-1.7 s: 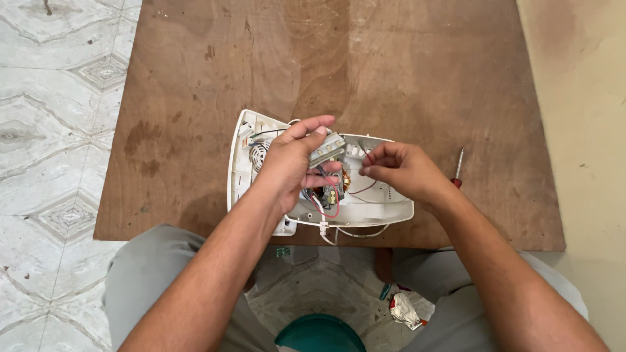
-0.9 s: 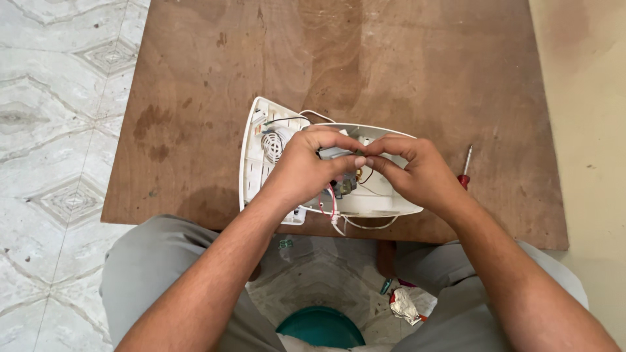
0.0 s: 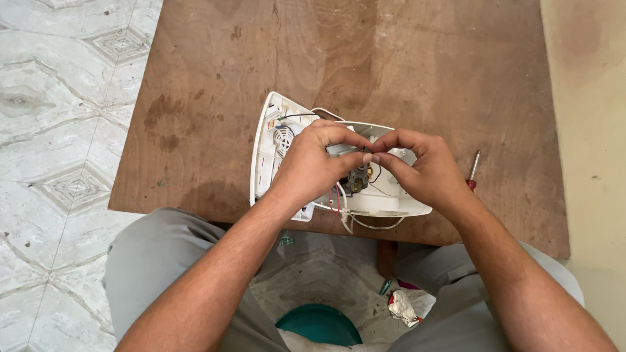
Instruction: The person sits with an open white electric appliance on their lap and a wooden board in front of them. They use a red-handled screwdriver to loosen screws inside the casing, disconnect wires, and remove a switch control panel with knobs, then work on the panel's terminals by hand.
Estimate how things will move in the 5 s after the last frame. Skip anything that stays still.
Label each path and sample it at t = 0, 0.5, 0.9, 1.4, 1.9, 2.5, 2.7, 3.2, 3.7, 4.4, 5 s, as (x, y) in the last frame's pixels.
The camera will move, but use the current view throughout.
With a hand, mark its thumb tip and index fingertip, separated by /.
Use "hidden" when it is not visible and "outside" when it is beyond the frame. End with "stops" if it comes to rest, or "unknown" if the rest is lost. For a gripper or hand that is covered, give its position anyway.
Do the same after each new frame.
push-button switch panel with red and white knobs: (338, 149) (338, 145) (332, 125) (348, 124) (351, 126) (352, 126) (350, 126) (351, 128) (353, 128) (351, 129) (335, 136)
left hand: (366, 159)/(365, 144) (366, 155)/(366, 142) (356, 126)/(354, 104) (361, 120)/(346, 82) (367, 124)/(353, 82) (367, 124)/(354, 86) (368, 121)/(358, 91) (366, 127)/(362, 107) (354, 115)/(353, 101) (351, 111)/(357, 97) (368, 134)/(365, 137)
right hand: (377, 157)/(376, 151) (376, 156)/(377, 150) (375, 155)/(370, 148) (373, 158)/(369, 153) (376, 154)/(371, 149) (376, 152)/(370, 148) stops

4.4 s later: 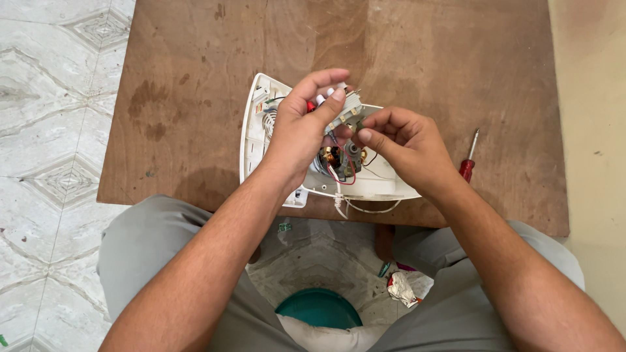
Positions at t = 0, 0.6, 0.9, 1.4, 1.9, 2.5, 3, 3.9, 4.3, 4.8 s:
push-button switch panel with red and white knobs: (341, 110) (325, 119) (325, 121) (328, 123) (324, 120) (335, 111) (341, 113) (341, 113) (344, 115) (347, 115)
left hand: (341, 91)/(347, 76) (360, 115)/(357, 119) (360, 120)/(357, 122) (363, 121)/(358, 125) (357, 119)/(351, 126) (332, 90)/(330, 75) (338, 92)/(337, 82) (339, 92)/(338, 83) (344, 98)/(347, 85) (356, 108)/(358, 87)

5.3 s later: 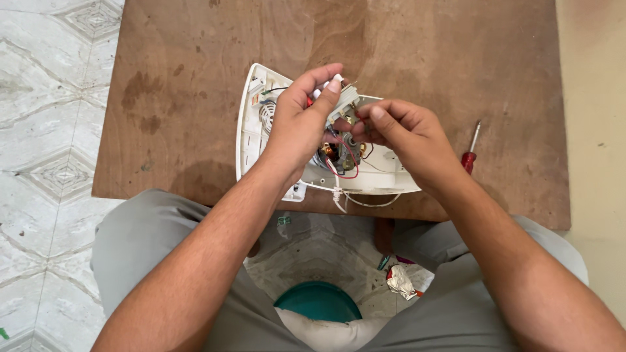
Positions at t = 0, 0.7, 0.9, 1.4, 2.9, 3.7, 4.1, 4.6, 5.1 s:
push-button switch panel with red and white knobs: (339, 100) (336, 98) (337, 97) (338, 96) (352, 103) (350, 100) (353, 102) (338, 95) (349, 98)
dark red wire with green sleeve: (370, 144) (361, 127) (362, 128) (365, 125) (379, 139) (376, 148) (379, 148) (370, 132) (376, 130)
left hand: (337, 84)/(342, 69) (331, 81)/(335, 69) (332, 80)/(335, 68) (334, 82)/(337, 68) (357, 93)/(363, 69) (349, 86)/(355, 68) (353, 91)/(358, 71) (334, 81)/(337, 63) (347, 83)/(351, 67)
right hand: (375, 114)/(358, 114) (375, 148)/(360, 130) (369, 153)/(360, 138) (370, 134)/(371, 118) (380, 114)/(386, 102) (367, 124)/(369, 120) (368, 124)/(370, 118) (450, 109)/(453, 109) (435, 156)/(436, 159)

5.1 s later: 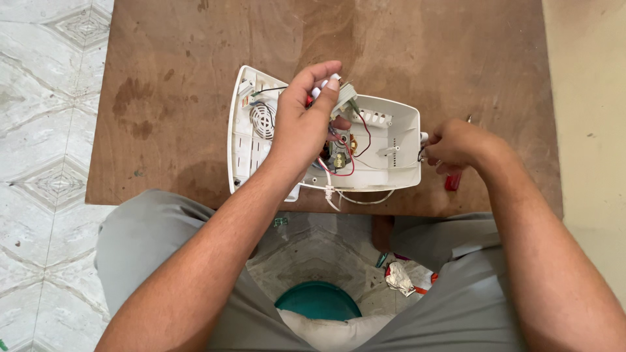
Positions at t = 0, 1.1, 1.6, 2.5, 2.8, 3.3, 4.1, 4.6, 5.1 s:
dark red wire with green sleeve: (366, 128) (366, 128) (369, 131) (370, 141) (370, 144) (365, 150) hidden hidden hidden
short black jumper wire: (422, 154) (420, 162) (420, 169) (362, 126) (356, 124) stops
left hand: (335, 82)/(339, 66) (335, 82)/(340, 66) (338, 83)/(342, 68) (332, 82)/(337, 67) (331, 85)/(334, 70) (334, 87)/(333, 74) (339, 94)/(333, 75) (344, 96)/(335, 75) (349, 96)/(338, 74)
right hand: (428, 152)/(429, 155) (425, 141)/(433, 153) (420, 157)/(427, 165) (369, 129)/(370, 120) (362, 126)/(363, 112) (356, 121)/(359, 110) stops

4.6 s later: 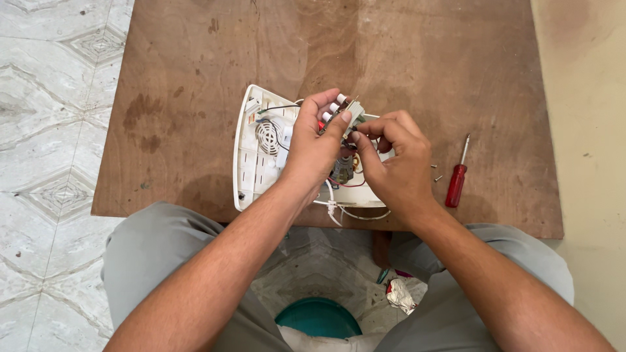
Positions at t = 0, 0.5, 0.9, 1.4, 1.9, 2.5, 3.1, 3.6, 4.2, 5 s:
push-button switch panel with red and white knobs: (346, 117) (346, 116) (348, 117) (338, 113) (347, 109) (346, 107) (352, 109) stops
dark red wire with green sleeve: hidden hidden hidden (374, 141) (366, 169) (366, 168) hidden hidden hidden hidden
left hand: (347, 114)/(338, 94) (351, 114)/(341, 93) (352, 113)/(342, 93) (340, 108)/(330, 91) (349, 112)/(344, 86) (337, 108)/(339, 86) (347, 112)/(348, 85) (352, 117)/(352, 89) (347, 113)/(337, 84) (350, 114)/(340, 86)
right hand: (358, 136)/(360, 130) (360, 133)/(363, 130) (360, 133)/(363, 129) (369, 126)/(372, 119) (358, 144)/(360, 133) (356, 142)/(356, 130) (355, 139)/(358, 131) (356, 138)/(360, 134) (354, 143)/(363, 133) (359, 141)/(366, 138)

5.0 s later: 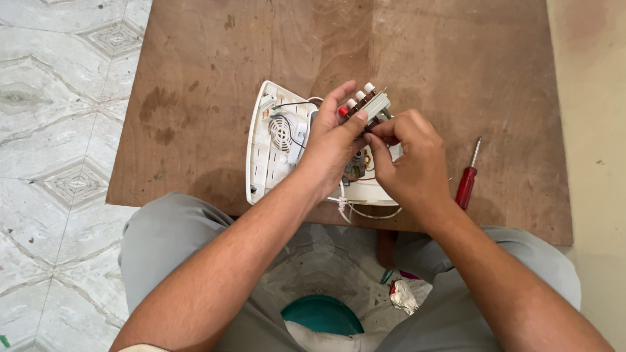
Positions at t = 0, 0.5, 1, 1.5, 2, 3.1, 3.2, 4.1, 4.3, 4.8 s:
push-button switch panel with red and white knobs: (368, 107) (367, 113) (371, 124) (375, 127) (365, 124) (381, 112) (382, 111) (379, 116) (379, 115) (376, 122)
dark red wire with green sleeve: hidden (391, 142) (393, 152) (391, 158) (380, 156) (393, 147) (393, 147) (389, 151) (390, 152) (388, 158)
short black jumper wire: (370, 130) (373, 141) (373, 152) (373, 157) hidden (378, 142) (378, 142) (374, 146) (373, 145) (371, 152)
left hand: (363, 112)/(354, 85) (354, 121)/(355, 96) (358, 127)/(362, 103) (366, 134)/(378, 107) (363, 146)/(369, 102) (369, 127)/(363, 97) (370, 127)/(365, 94) (367, 128)/(369, 99) (367, 129)/(368, 91) (363, 134)/(360, 99)
right hand: (371, 139)/(379, 136) (455, 225)/(494, 217) (411, 308)/(424, 308) (387, 148)/(391, 100) (379, 140)/(383, 100) (395, 119)/(391, 86) (396, 119)/(392, 85) (382, 128)/(384, 95) (381, 128)/(383, 92) (376, 132)/(371, 106)

